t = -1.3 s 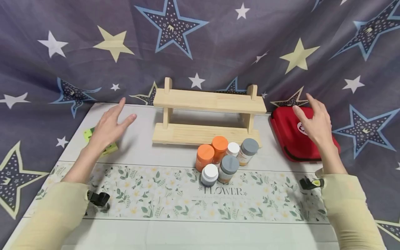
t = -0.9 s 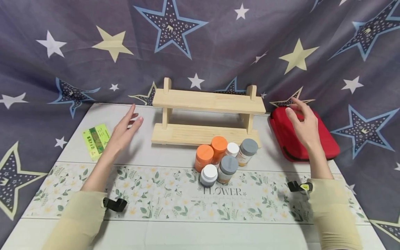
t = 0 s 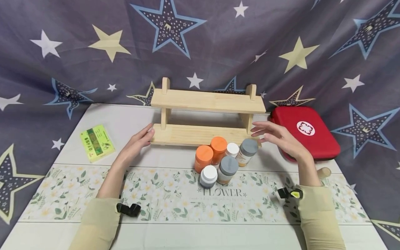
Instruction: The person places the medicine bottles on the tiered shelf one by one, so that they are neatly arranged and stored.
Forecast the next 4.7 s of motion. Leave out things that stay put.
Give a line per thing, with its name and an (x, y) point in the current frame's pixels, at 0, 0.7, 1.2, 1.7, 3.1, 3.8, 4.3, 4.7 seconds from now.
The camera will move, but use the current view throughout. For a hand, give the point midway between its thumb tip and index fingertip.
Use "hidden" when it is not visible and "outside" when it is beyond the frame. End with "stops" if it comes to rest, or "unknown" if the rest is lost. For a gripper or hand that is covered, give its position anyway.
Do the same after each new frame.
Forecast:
gray-capped medicine bottle: (248, 151) (247, 152) (247, 152) (247, 151) (254, 119) (229, 93) (211, 80) (196, 77)
right hand: (253, 131) (245, 145) (244, 148) (243, 148) (254, 111) (227, 83) (207, 69) (192, 66)

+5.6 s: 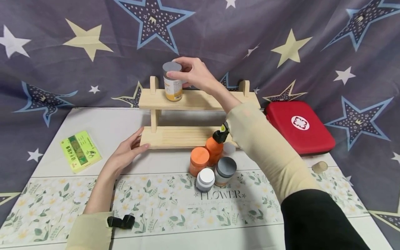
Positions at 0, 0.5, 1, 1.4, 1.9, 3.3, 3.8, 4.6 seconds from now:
right hand: (165, 71) (168, 68) (191, 69) (211, 90) (227, 117) (226, 149) (224, 152) (229, 143)

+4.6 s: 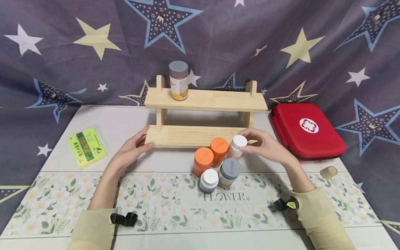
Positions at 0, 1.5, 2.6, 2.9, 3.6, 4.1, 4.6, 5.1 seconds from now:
small white bottle with orange label: (236, 147) (224, 91) (210, 86) stops
right hand: (235, 144) (220, 86) (205, 80) (205, 81) (207, 80) (224, 87) (234, 122) (231, 149)

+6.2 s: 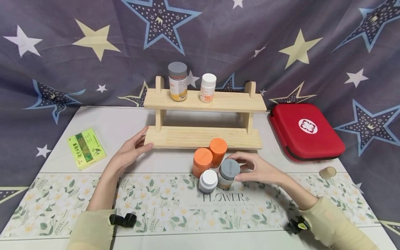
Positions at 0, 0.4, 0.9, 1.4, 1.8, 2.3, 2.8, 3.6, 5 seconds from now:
gray-capped medicine bottle: (227, 174) (227, 174) (228, 174) (229, 174) (234, 169) (247, 141) (251, 110) (245, 84) (238, 85)
right hand: (225, 169) (225, 169) (225, 169) (226, 170) (233, 162) (247, 133) (252, 102) (246, 75) (238, 78)

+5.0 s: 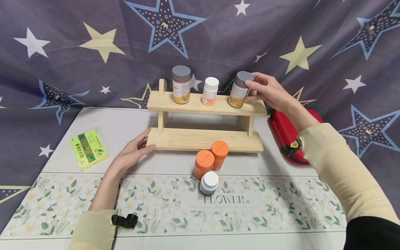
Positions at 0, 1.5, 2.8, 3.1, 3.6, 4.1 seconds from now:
right hand: (240, 82) (234, 124) (215, 151) (214, 152) (215, 152) (218, 149)

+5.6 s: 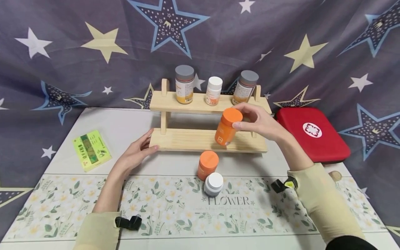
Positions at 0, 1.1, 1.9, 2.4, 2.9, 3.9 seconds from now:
orange medicine bottle: (228, 126) (190, 119) (183, 126) stops
right hand: (227, 120) (186, 112) (179, 121) (178, 122) (181, 121) (221, 143)

